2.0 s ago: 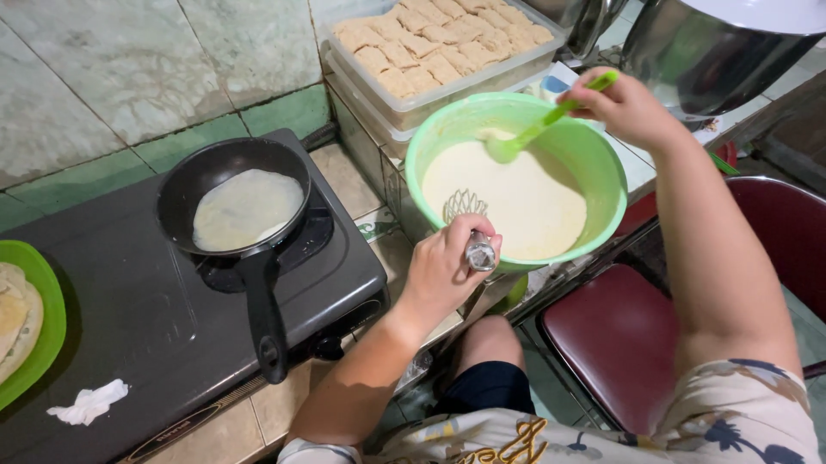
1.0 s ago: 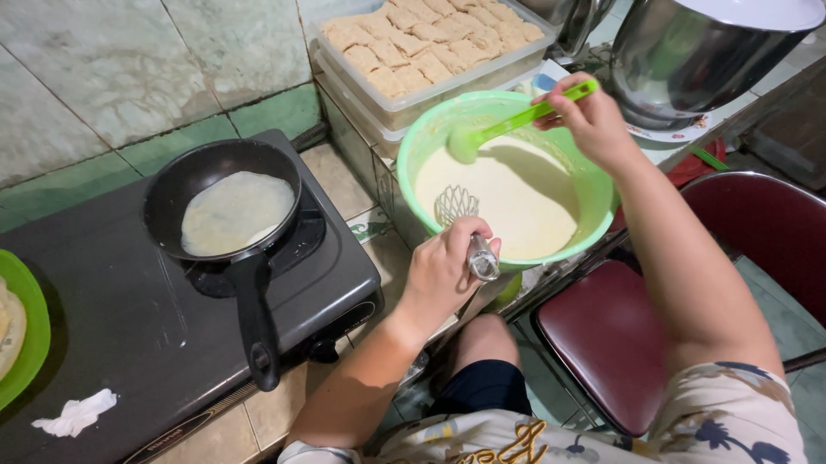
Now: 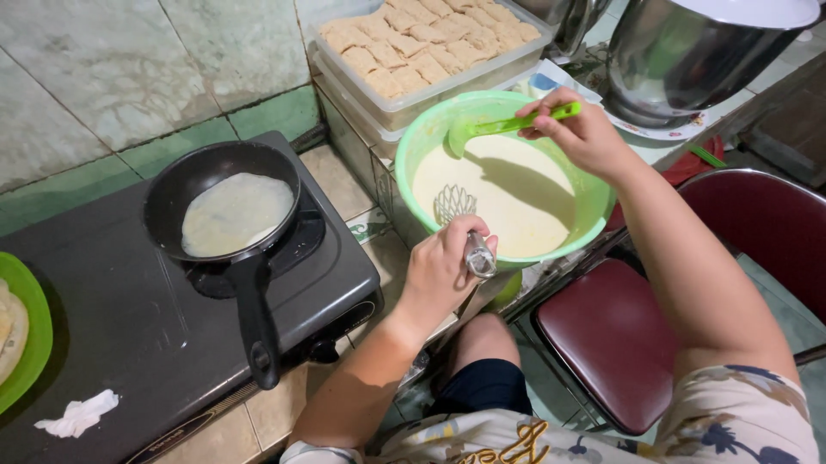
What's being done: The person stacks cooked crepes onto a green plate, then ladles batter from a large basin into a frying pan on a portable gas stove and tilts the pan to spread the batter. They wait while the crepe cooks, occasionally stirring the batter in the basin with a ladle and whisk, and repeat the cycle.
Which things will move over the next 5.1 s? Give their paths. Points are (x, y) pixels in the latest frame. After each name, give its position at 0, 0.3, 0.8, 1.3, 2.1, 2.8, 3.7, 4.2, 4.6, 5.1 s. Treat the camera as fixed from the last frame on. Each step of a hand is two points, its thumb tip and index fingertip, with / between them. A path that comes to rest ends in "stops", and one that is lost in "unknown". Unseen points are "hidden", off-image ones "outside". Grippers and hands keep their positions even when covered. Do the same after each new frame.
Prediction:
green plastic ladle: (510, 125) (546, 127) (579, 139) (552, 149) (563, 168) (584, 187) (552, 222) (544, 212) (556, 176) (498, 158)
metal wire whisk: (465, 229) (466, 230) (465, 230) (465, 231) (464, 230) (464, 229) (452, 220) (440, 216) stops
left hand: (496, 242)/(479, 228) (495, 242)/(478, 228) (496, 243)/(479, 228) (495, 242)/(477, 227) (495, 243)/(476, 226) (495, 242)/(476, 226) (480, 230)/(461, 215) (460, 221)/(439, 206) stops
right hand: (544, 118)/(544, 113) (575, 122)/(575, 122) (609, 131)/(609, 129) (563, 170)/(559, 154) (581, 192)/(574, 173) (600, 197)/(589, 183) (546, 217)/(549, 209) (540, 188)/(543, 197) (545, 162)/(557, 166) (510, 166)/(504, 158)

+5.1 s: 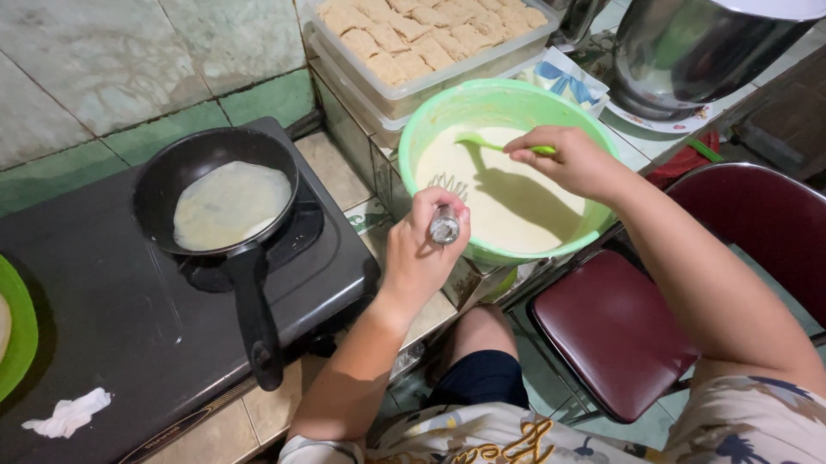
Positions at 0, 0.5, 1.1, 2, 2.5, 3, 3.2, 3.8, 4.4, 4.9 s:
green plastic ladle: (505, 148) (529, 175) (501, 141) (512, 134) (580, 137) (596, 156) (563, 148) (592, 184) (569, 156) (597, 183)
right hand: (517, 156)/(511, 148) (546, 196)/(533, 183) (533, 147)/(525, 147) (545, 137)/(539, 135) (611, 150)/(604, 139) (624, 174)/(617, 156) (585, 170)/(576, 153) (609, 207)/(602, 187) (588, 181)/(579, 163) (611, 208)/(610, 189)

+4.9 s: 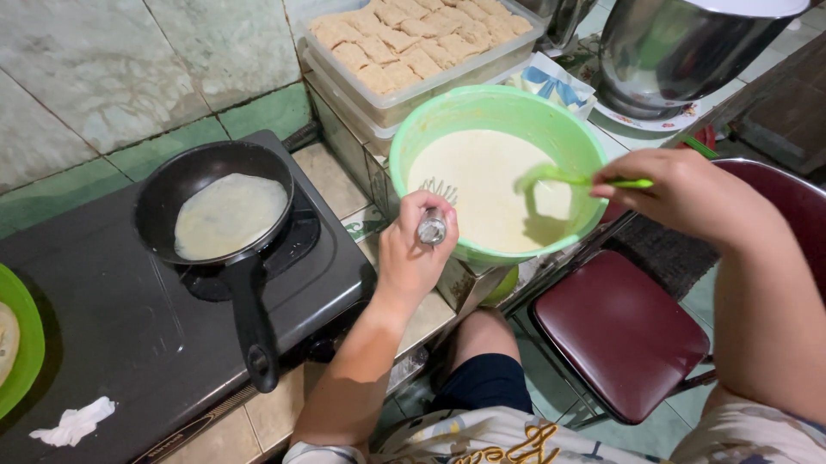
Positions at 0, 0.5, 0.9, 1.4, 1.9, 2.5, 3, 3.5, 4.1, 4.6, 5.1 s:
green plastic ladle: (582, 180) (539, 149) (529, 190) (506, 231) (457, 164) (456, 151) (452, 168) (498, 229) (458, 162) (467, 191) (522, 232)
metal wire whisk: (435, 210) (441, 203) (435, 157) (430, 131) (414, 126) (440, 113) (435, 121) (436, 128) stops
left hand: (453, 212)/(432, 202) (462, 197)/(444, 182) (450, 148)/(432, 137) (436, 117)/(426, 115) (405, 109)/(399, 108) (444, 104)/(436, 84) (429, 112)/(418, 99) (425, 120)/(416, 112) (414, 116)/(412, 115) stops
right hand: (597, 205)/(595, 186) (540, 156)/(538, 147) (545, 203)/(532, 194) (519, 250)/(507, 241) (459, 175)/(457, 171) (459, 164)/(454, 155) (463, 179)/(453, 172) (521, 251)/(502, 243) (461, 180)/(456, 169) (490, 209)/(477, 199) (567, 241)/(537, 226)

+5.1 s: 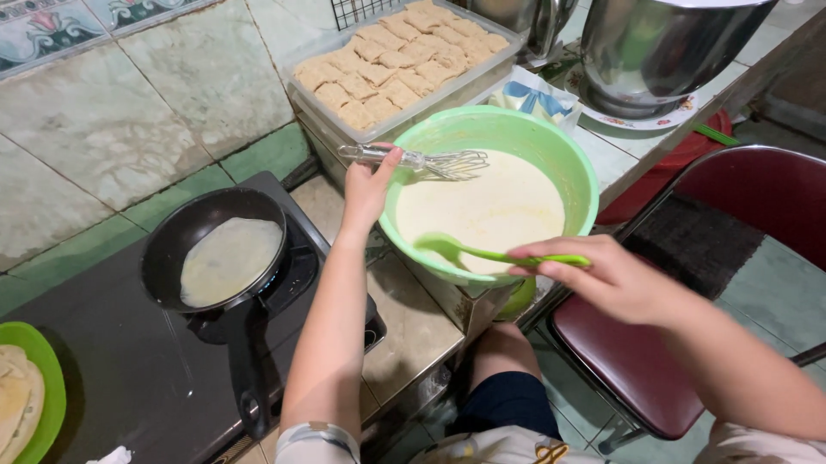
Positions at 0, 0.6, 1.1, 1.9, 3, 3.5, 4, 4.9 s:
green plastic ladle: (501, 256) (487, 261) (457, 204) (546, 250) (542, 200) (519, 250) (448, 217) (471, 245)
right hand: (545, 263)/(516, 249) (508, 282)/(492, 272) (473, 231)/(458, 217) (564, 263)/(549, 254) (541, 213)/(540, 205) (530, 247)/(518, 244) (465, 236)/(456, 227) (498, 268)/(477, 254)

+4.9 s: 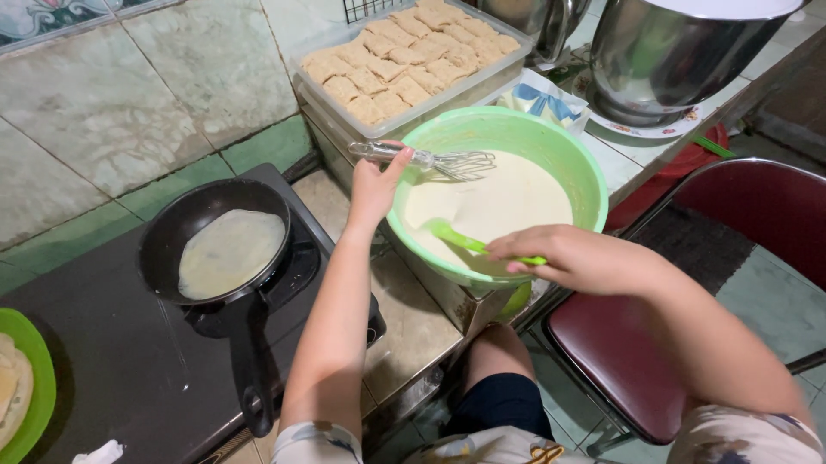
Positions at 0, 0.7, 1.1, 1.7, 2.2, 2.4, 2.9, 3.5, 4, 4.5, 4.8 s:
green plastic ladle: (483, 247) (532, 215) (508, 245) (518, 207) (538, 251) (557, 223) (537, 198) (550, 256) (482, 225) (464, 218) (484, 253)
right hand: (510, 272)/(488, 257) (562, 241)/(534, 222) (541, 268)/(514, 251) (544, 233)/(524, 215) (568, 277)/(538, 256) (577, 249)/(557, 228) (548, 227)/(535, 212) (561, 273)/(548, 259) (504, 254)/(487, 238) (483, 244)/(464, 228) (510, 278)/(490, 264)

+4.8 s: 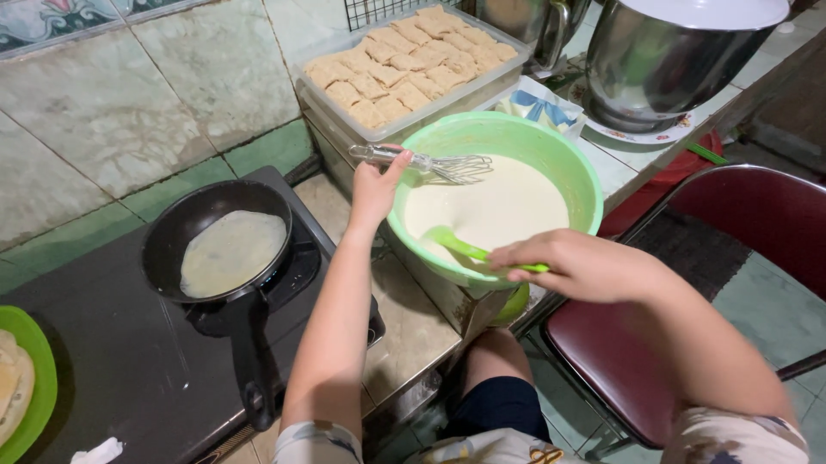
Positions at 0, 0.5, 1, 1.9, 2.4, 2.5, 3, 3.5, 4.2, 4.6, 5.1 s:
green plastic ladle: (484, 255) (550, 237) (509, 214) (531, 196) (553, 204) (563, 220) (535, 261) (523, 231) (510, 234) (540, 266) (510, 229)
metal wire whisk: (422, 161) (421, 163) (421, 161) (421, 161) (421, 159) (423, 160) (424, 166) (431, 203) (435, 218) stops
left hand: (408, 155)/(403, 152) (409, 156)/(406, 155) (408, 155)/(405, 152) (408, 155)/(404, 152) (408, 152)/(406, 151) (409, 154)/(406, 152) (412, 158)/(407, 159) (442, 213)/(429, 200) (453, 236)/(448, 227) (447, 234)/(444, 224) (444, 234)/(441, 226)
right hand: (510, 280)/(490, 267) (572, 258)/(551, 240) (528, 237)/(511, 220) (546, 219)/(531, 202) (566, 227)/(552, 212) (571, 242)/(561, 225) (562, 277)/(543, 258) (540, 255)/(526, 235) (521, 255)/(516, 242) (554, 282)/(547, 265) (523, 256)/(515, 237)

